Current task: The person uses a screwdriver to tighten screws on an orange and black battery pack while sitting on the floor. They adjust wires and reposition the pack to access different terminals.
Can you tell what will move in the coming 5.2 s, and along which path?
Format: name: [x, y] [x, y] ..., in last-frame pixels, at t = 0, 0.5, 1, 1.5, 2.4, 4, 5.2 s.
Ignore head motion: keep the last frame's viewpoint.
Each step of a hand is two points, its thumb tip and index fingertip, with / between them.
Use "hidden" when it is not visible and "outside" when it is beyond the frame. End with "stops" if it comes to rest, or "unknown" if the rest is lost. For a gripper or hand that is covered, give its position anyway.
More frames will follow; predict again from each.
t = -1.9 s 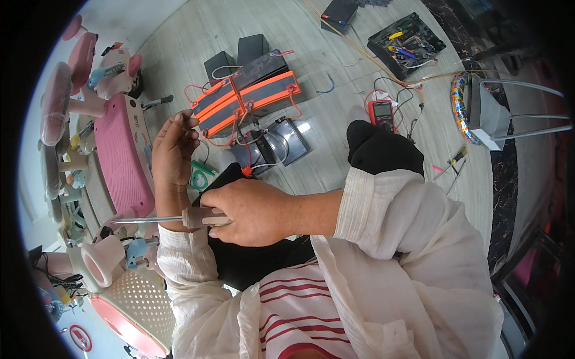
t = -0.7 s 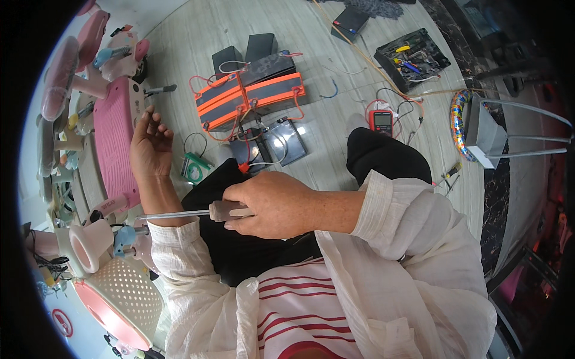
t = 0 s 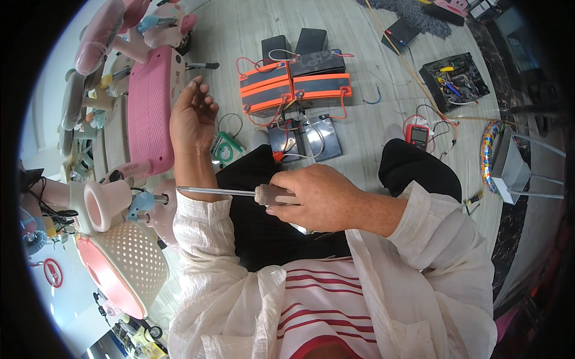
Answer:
screwdriver with brown and beige handle: [259, 195] [259, 196] [260, 198] [261, 200] [262, 208] [261, 208] [266, 223]
right hand: [275, 211]/[286, 200] [276, 213]/[285, 202] [276, 215]/[286, 202] [279, 218]/[287, 205] [282, 221]/[288, 208] [281, 222]/[289, 208] [288, 235]/[292, 222]

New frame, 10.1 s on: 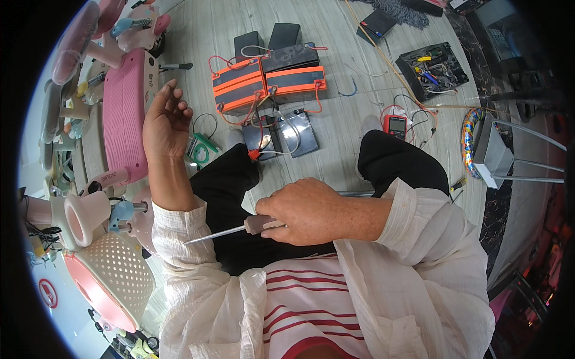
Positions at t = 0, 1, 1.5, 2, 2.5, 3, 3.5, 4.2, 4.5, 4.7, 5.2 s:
screwdriver with brown and beige handle: [248, 225] [248, 227] [270, 128] [387, 81] [378, 85] [252, 86] [230, 125] [224, 75] [218, 62] [205, 62] [202, 63]
short white jumper wire with ring terminals: [364, 74] [364, 74] [364, 74] [364, 74] [362, 67] [230, 79] [206, 121] [204, 99] [208, 96] [208, 92] [209, 88]
right hand: [273, 235]/[276, 222] [274, 236]/[276, 221] [272, 143]/[275, 129] [382, 82]/[386, 83] [373, 86]/[377, 88] [245, 89]/[253, 92] [224, 136]/[229, 136] [227, 79]/[230, 71] [219, 59]/[225, 50] [205, 57]/[210, 47] [199, 58]/[206, 49]

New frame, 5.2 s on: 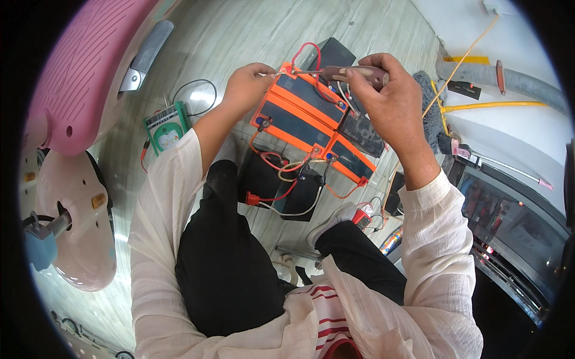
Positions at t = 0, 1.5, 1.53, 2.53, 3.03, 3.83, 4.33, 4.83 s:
screwdriver with brown and beige handle: [340, 74] [328, 60] [327, 58] [327, 58] [327, 60] [330, 62] [329, 65] [329, 60]
short white jumper wire with ring terminals: [268, 74] [273, 67] [272, 65] [285, 61] [285, 60] [271, 63] [285, 62] [283, 64]
left hand: [275, 76]/[273, 75] [283, 69]/[280, 66] [284, 66]/[280, 62] [295, 65]/[293, 63] [295, 63]/[292, 62] [282, 64]/[281, 63] [292, 65]/[294, 61] [289, 70]/[294, 62]
right hand: [353, 73]/[364, 66] [327, 55]/[341, 48] [326, 55]/[341, 48] [326, 58]/[332, 34] [338, 56]/[350, 46] [333, 63]/[348, 47] [341, 66]/[355, 49] [338, 60]/[349, 43]

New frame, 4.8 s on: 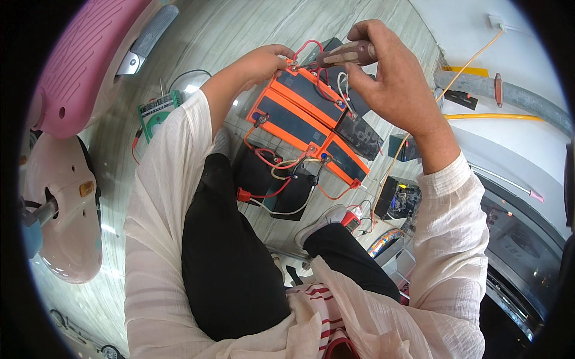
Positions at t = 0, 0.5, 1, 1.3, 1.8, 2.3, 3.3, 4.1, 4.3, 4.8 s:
screwdriver with brown and beige handle: [335, 57] [332, 58] [331, 58] [331, 59] [333, 59] [331, 61] [333, 64] [338, 68] [348, 65] [351, 61]
left hand: [290, 67]/[295, 59] [298, 58]/[293, 56] [295, 63]/[290, 57] stops
right hand: [344, 58]/[356, 43] [339, 55]/[357, 44] [338, 55]/[357, 43] [339, 57]/[358, 46] [339, 58]/[357, 45] [343, 60]/[357, 45] [348, 68]/[355, 52] [358, 75]/[364, 56] [369, 70]/[376, 54] [376, 65]/[382, 52]

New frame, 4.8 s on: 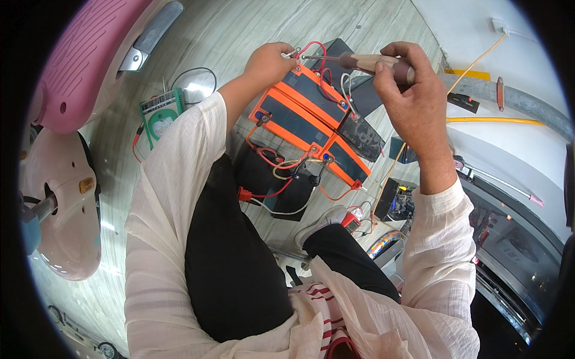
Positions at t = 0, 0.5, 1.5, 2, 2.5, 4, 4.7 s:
screwdriver with brown and beige handle: [357, 62] [358, 57] [347, 62] [347, 73] [343, 74] [340, 61] [340, 61]
short white jumper wire with ring terminals: [289, 55] [290, 54] [285, 62] [286, 74] [289, 74] [289, 65] [283, 61]
left hand: [297, 63]/[292, 56] [298, 62]/[295, 58] [293, 69]/[295, 62] [289, 81]/[296, 59] [288, 80]/[295, 60] [289, 72]/[292, 56] [288, 66]/[289, 59]
right hand: [382, 66]/[388, 54] [382, 64]/[390, 52] [364, 71]/[376, 56] [363, 77]/[376, 65] [356, 78]/[370, 68] [349, 58]/[362, 49] [346, 56]/[367, 52]

